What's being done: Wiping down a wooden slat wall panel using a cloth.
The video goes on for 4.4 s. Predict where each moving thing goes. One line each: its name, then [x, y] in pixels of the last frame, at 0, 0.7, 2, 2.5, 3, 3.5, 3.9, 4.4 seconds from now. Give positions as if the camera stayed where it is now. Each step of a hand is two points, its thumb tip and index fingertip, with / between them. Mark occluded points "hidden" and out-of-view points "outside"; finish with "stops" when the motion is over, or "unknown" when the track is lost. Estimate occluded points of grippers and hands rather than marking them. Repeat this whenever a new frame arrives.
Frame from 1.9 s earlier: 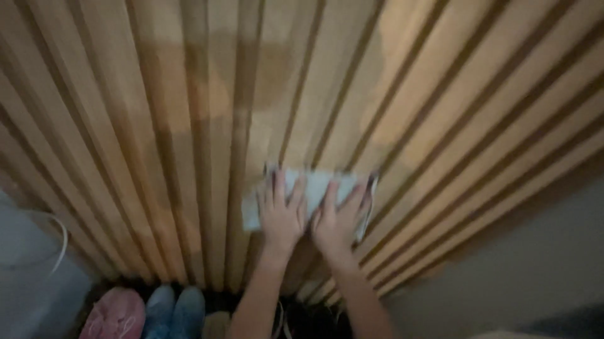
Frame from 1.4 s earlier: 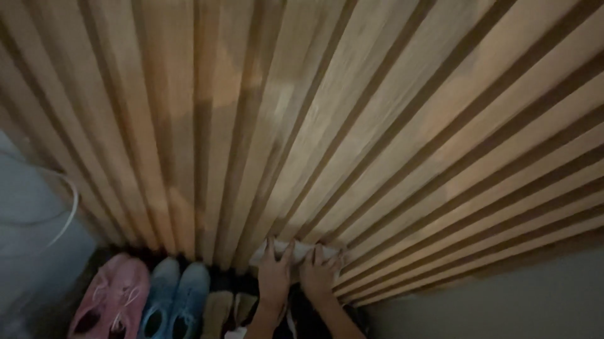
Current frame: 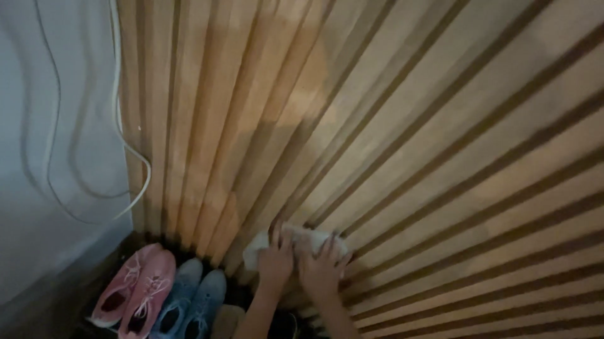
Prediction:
light grey cleaning cloth: [298, 245] [322, 187] [251, 251] [279, 57] [239, 183] [226, 226] [191, 67] [200, 141]
left hand: [288, 245]/[285, 227] [313, 200]/[299, 193] [238, 254]/[243, 228] [261, 60]/[247, 16] [242, 193]/[225, 170] [221, 232]/[210, 213] [179, 97]/[144, 72] [212, 157]/[190, 142]
right hand: [299, 254]/[307, 234] [339, 212]/[334, 194] [256, 244]/[261, 237] [281, 78]/[290, 36] [248, 200]/[249, 177] [240, 244]/[233, 232] [223, 105]/[204, 70] [220, 174]/[214, 138]

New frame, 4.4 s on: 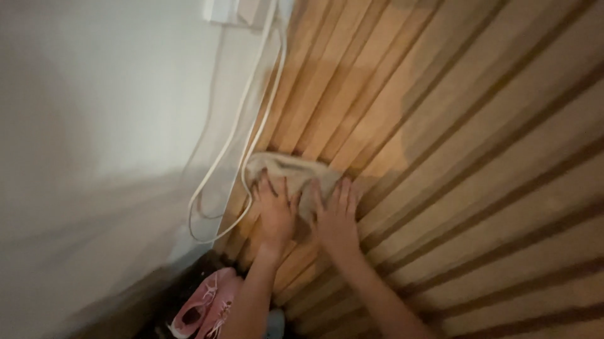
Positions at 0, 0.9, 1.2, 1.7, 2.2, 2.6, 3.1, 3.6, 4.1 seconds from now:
light grey cleaning cloth: [296, 180] [294, 232] [366, 171] [296, 248] [377, 230] [459, 191] [355, 283] [364, 313] [539, 227]
left hand: [301, 194]/[284, 178] [312, 260]/[283, 234] [363, 196]/[348, 172] [298, 266]/[297, 251] [356, 234]/[343, 208] [444, 192]/[443, 165] [346, 281]/[339, 260] [353, 319]/[354, 284] [475, 189]/[475, 144]
right hand: [309, 211]/[314, 181] [337, 256]/[335, 238] [370, 210]/[391, 184] [322, 269]/[319, 258] [399, 255]/[404, 229] [461, 200]/[492, 190] [353, 304]/[363, 291] [379, 318]/[378, 306] outside

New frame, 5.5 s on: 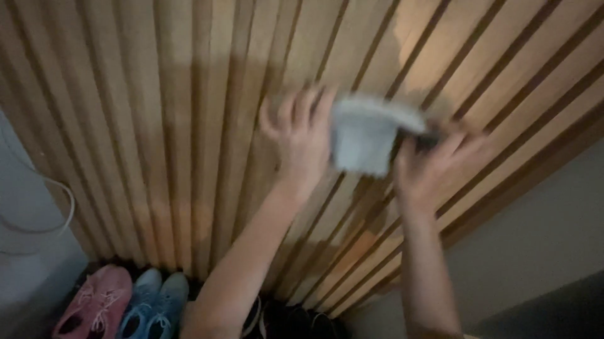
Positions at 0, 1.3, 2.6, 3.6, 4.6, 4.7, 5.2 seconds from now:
light grey cleaning cloth: [363, 132] [311, 221] [396, 165] [322, 255] [290, 240] [287, 254] [272, 230]
left hand: [327, 107]/[337, 87] [309, 220]/[319, 197] [379, 174]/[380, 140] [299, 259]/[302, 233] [279, 235]/[274, 219] [273, 252]/[269, 235] [246, 246]/[240, 211]
right hand: [403, 138]/[434, 119] [394, 204]/[401, 193] [397, 161]/[444, 143] [339, 270]/[340, 250] [308, 235]/[312, 214] [297, 252]/[306, 236] [295, 236]/[293, 226]

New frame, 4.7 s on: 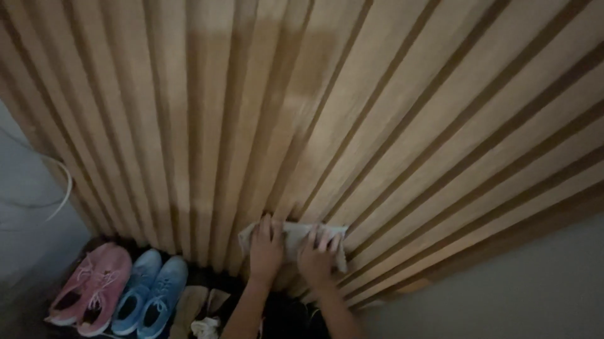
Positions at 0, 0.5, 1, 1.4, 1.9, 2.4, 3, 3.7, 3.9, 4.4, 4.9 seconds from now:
light grey cleaning cloth: [294, 240] [285, 216] [245, 119] [247, 219] [262, 90] [264, 105] [251, 209] [208, 86] [216, 170] [201, 182] [152, 51]
left hand: [279, 237]/[277, 219] [256, 229]/[253, 193] [248, 106]/[220, 76] [241, 213]/[220, 197] [213, 79]/[204, 69] [253, 117]/[235, 90] [216, 204]/[219, 204] [160, 76]/[164, 78] [178, 167]/[185, 155] [189, 199]/[162, 174] [156, 67]/[113, 33]
right hand: [304, 239]/[316, 224] [308, 224]/[308, 214] [274, 109]/[293, 72] [264, 212]/[267, 200] [319, 70]/[320, 69] [252, 131]/[263, 103] [261, 227]/[248, 214] [219, 111]/[206, 87] [236, 187]/[226, 174] [217, 201]/[207, 185] [167, 79]/[152, 38]

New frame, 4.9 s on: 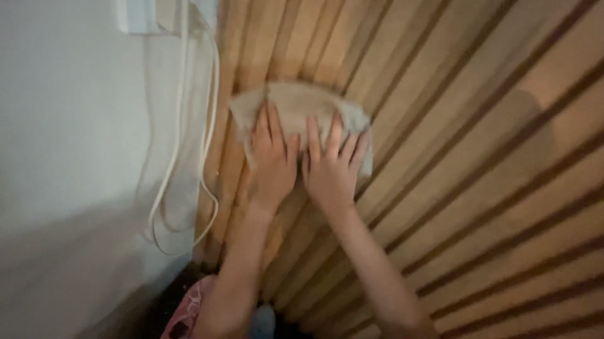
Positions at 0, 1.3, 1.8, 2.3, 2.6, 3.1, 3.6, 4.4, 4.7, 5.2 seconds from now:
light grey cleaning cloth: [300, 122] [385, 145] [327, 224] [321, 224] [441, 190] [499, 183] [360, 271] [557, 173] [465, 243] [398, 307]
left hand: [297, 134]/[274, 106] [388, 160]/[385, 126] [330, 233]/[328, 211] [342, 241]/[324, 214] [453, 212]/[454, 193] [483, 187]/[511, 165] [350, 278]/[360, 261] [555, 190]/[559, 155] [458, 249]/[468, 226] [396, 313]/[400, 296]
right hand: [305, 146]/[309, 114] [427, 179]/[430, 152] [355, 242]/[355, 220] [360, 248]/[357, 227] [497, 219]/[504, 210] [518, 185]/[552, 155] [361, 280]/[374, 260] [574, 180]/outside [480, 247]/[514, 230] [417, 320]/[416, 297]

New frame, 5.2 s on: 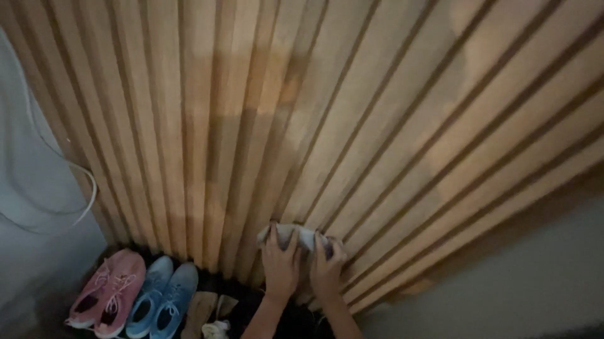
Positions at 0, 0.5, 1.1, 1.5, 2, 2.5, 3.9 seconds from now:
light grey cleaning cloth: [300, 239] [436, 117] [355, 237] [338, 243] [492, 123] [375, 229] [350, 210]
left hand: [299, 246]/[299, 230] [432, 120]/[452, 96] [347, 243]/[343, 239] [324, 244]/[335, 224] [491, 117]/[532, 99] [371, 235]/[375, 216] [345, 182]/[322, 167]
right hand: [319, 247]/[315, 227] [456, 131]/[477, 106] [356, 241]/[371, 229] [353, 257]/[353, 246] [505, 152]/[517, 126] [378, 243]/[395, 224] [353, 206]/[374, 186]

